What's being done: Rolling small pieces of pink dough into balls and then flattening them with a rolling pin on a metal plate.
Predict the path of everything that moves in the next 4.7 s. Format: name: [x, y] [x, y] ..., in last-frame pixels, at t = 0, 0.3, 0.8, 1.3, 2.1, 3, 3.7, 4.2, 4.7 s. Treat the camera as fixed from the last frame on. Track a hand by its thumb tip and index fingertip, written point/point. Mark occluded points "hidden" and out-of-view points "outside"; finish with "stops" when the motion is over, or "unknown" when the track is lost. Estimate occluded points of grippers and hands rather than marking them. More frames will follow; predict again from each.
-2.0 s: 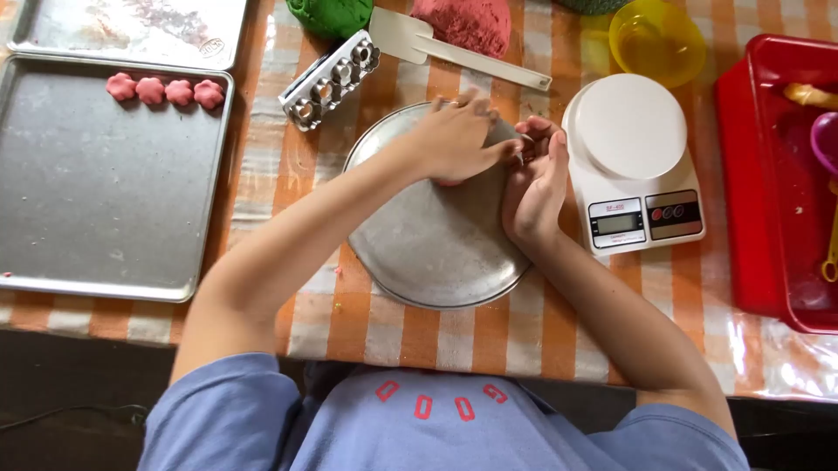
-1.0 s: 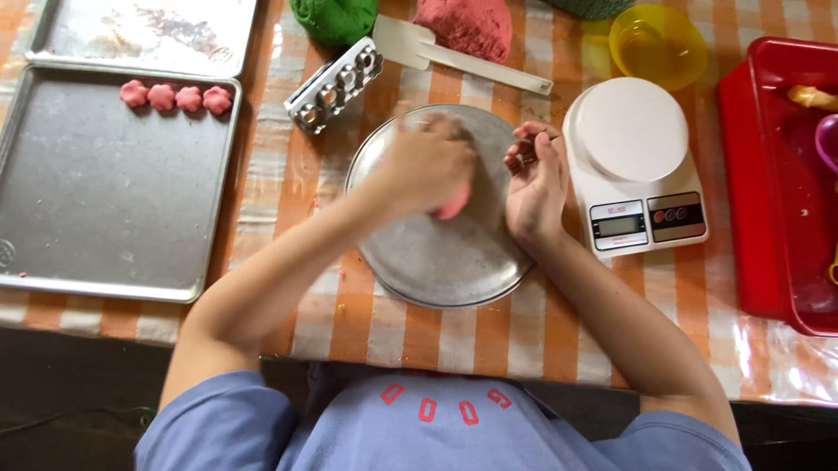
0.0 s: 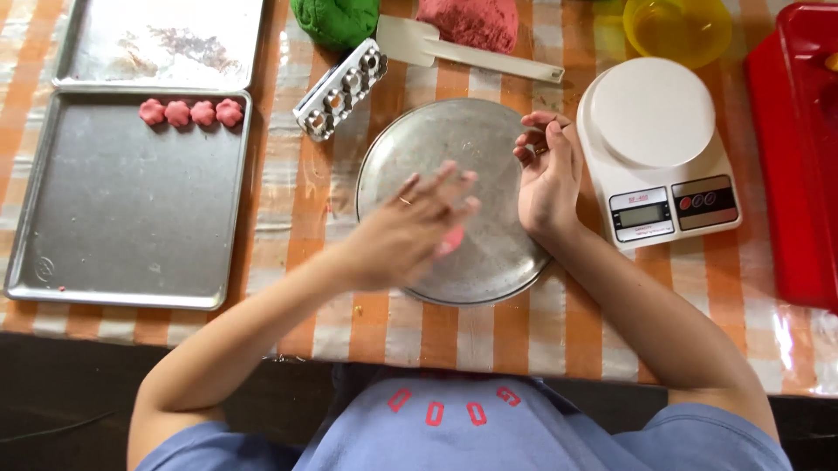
small pink dough ball: [445, 237] [444, 231] [443, 223] [440, 181] hidden [483, 189] [498, 168] [467, 225] [427, 196]
left hand: [448, 244]/[478, 201] [517, 183]/[502, 127] [440, 230]/[457, 189] [464, 163]/[440, 79] [420, 265]/[410, 156] [420, 259]/[402, 148] [420, 260]/[399, 147] stops
right hand: [554, 124]/[535, 117] [557, 127]/[537, 121] [560, 125]/[537, 120] [503, 154]/[493, 144] [367, 210]/[362, 171] [491, 200]/[473, 167] [514, 158]/[507, 140] [464, 262]/[445, 222] [408, 194]/[394, 171]

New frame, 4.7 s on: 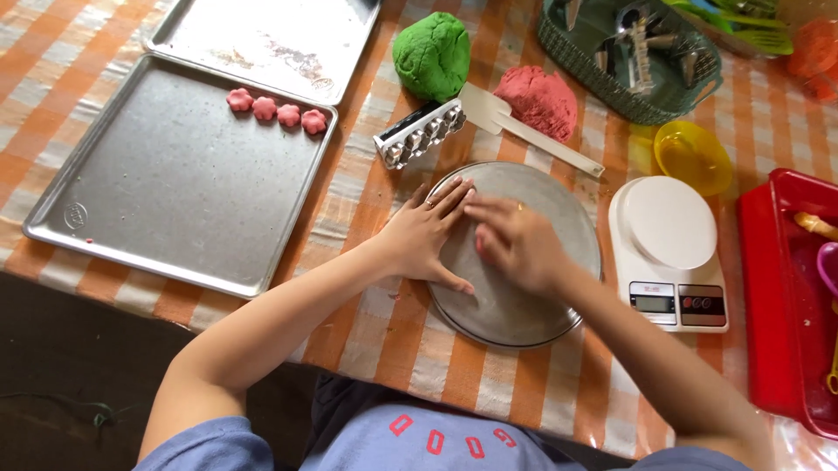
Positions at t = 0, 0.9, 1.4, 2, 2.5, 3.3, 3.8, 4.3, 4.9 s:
small pink dough ball: [492, 241] [519, 273] [484, 242] [518, 219] [549, 250] [549, 226] [515, 278] [504, 208] [552, 209]
right hand: [477, 235]/[465, 212] [513, 296]/[503, 276] [459, 246]/[451, 219] [509, 187]/[509, 174] [555, 252]/[556, 231] [559, 201]/[565, 183] [495, 287]/[486, 258] [496, 166]/[488, 151] [560, 179]/[540, 172]

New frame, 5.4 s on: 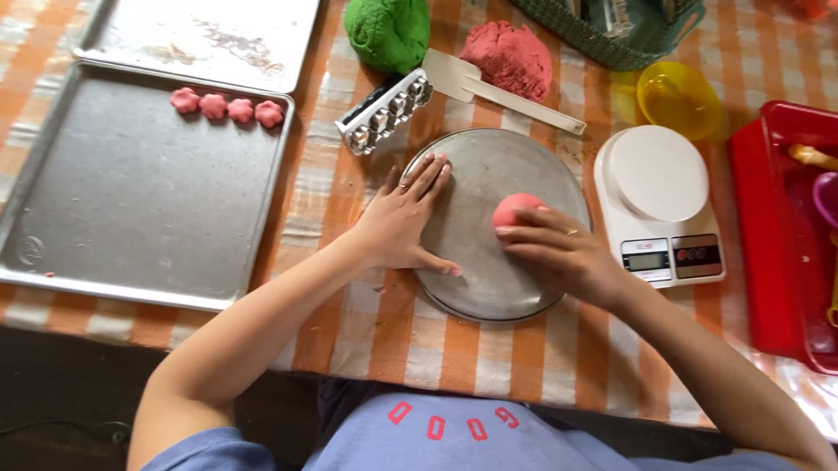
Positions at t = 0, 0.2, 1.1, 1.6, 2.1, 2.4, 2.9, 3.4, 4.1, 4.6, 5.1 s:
small pink dough ball: [520, 218] [537, 206] [505, 225] [521, 198] [508, 230] [495, 204] [488, 224] [500, 193] [490, 172] [501, 192] [467, 246]
right hand: [518, 256]/[505, 248] [525, 249]/[539, 184] [473, 205]/[471, 170] [526, 171]/[498, 172] [497, 252]/[491, 239] [466, 218]/[464, 201] [463, 228]/[462, 221] [486, 215]/[478, 164] [473, 171]/[491, 159] [491, 222]/[490, 164] [450, 250]/[455, 246]

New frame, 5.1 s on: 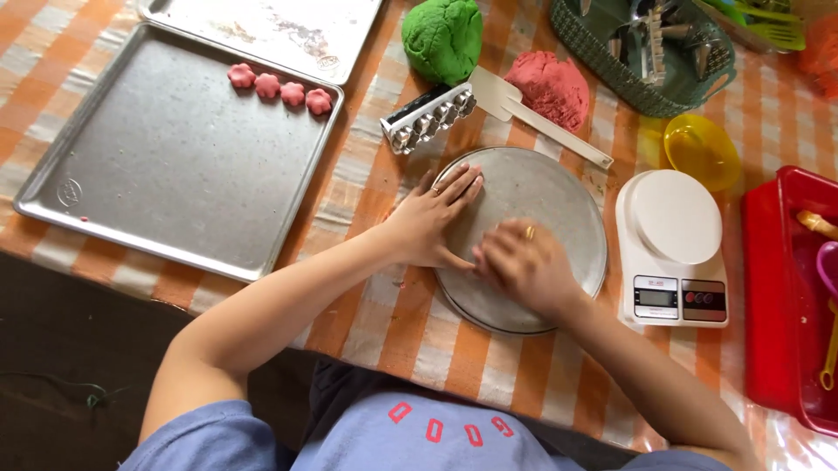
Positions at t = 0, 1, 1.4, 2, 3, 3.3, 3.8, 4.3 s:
small pink dough ball: [495, 255] [534, 200] [519, 237] [539, 218] [541, 240] [528, 235] [523, 223] [516, 213]
right hand: [478, 256]/[483, 254] [542, 177]/[545, 175] [503, 253]/[500, 238] [511, 237]/[515, 206] [524, 292]/[524, 228] [497, 222]/[498, 205] [508, 204]/[506, 202] [495, 221]/[509, 197]

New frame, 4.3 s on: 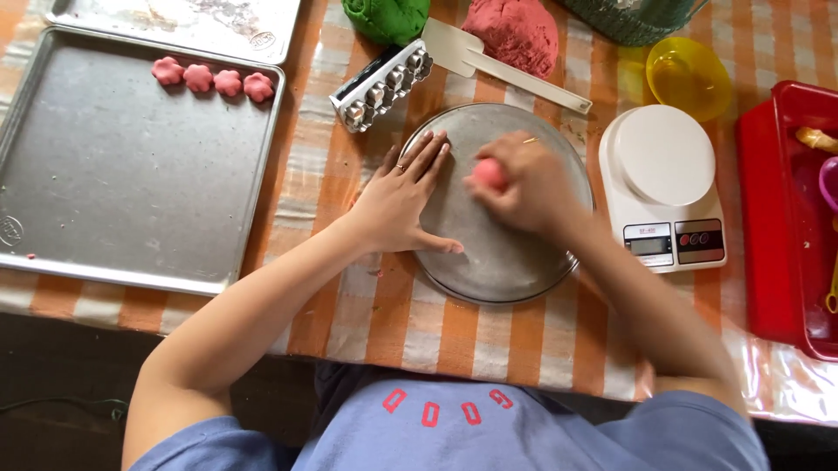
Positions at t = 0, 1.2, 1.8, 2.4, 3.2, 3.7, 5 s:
small pink dough ball: [491, 178] [458, 203] [488, 214] [510, 199] [493, 191] [504, 229] [511, 217]
right hand: [469, 191]/[481, 162] [441, 213]/[434, 183] [464, 230]/[459, 197] [494, 212]/[495, 187] [471, 198]/[471, 184] [478, 236]/[476, 230] [486, 259]/[487, 192]

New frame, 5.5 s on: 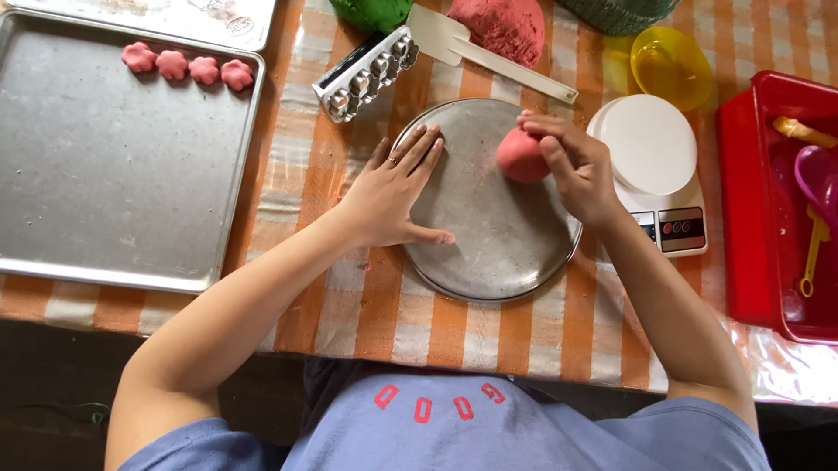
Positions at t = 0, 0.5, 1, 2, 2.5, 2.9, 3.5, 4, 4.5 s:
small pink dough ball: [524, 154] [506, 176] [501, 182] [493, 238] [497, 186] [491, 183] [460, 202] [477, 221] [529, 188]
left hand: [455, 246]/[440, 142] [451, 246]/[440, 142] [450, 245]/[439, 142] [450, 253]/[443, 149] [453, 254]/[443, 149] [451, 254]/[442, 150] [450, 257]/[444, 155] [445, 264]/[441, 155] [445, 263]/[443, 156]
right hand: [543, 139]/[522, 126] [485, 221]/[490, 139] [475, 239]/[473, 170] [466, 241]/[466, 233] [477, 187]/[482, 180] [471, 189]/[481, 182] [441, 199]/[452, 191] [456, 218]/[462, 210] [508, 223]/[510, 160]

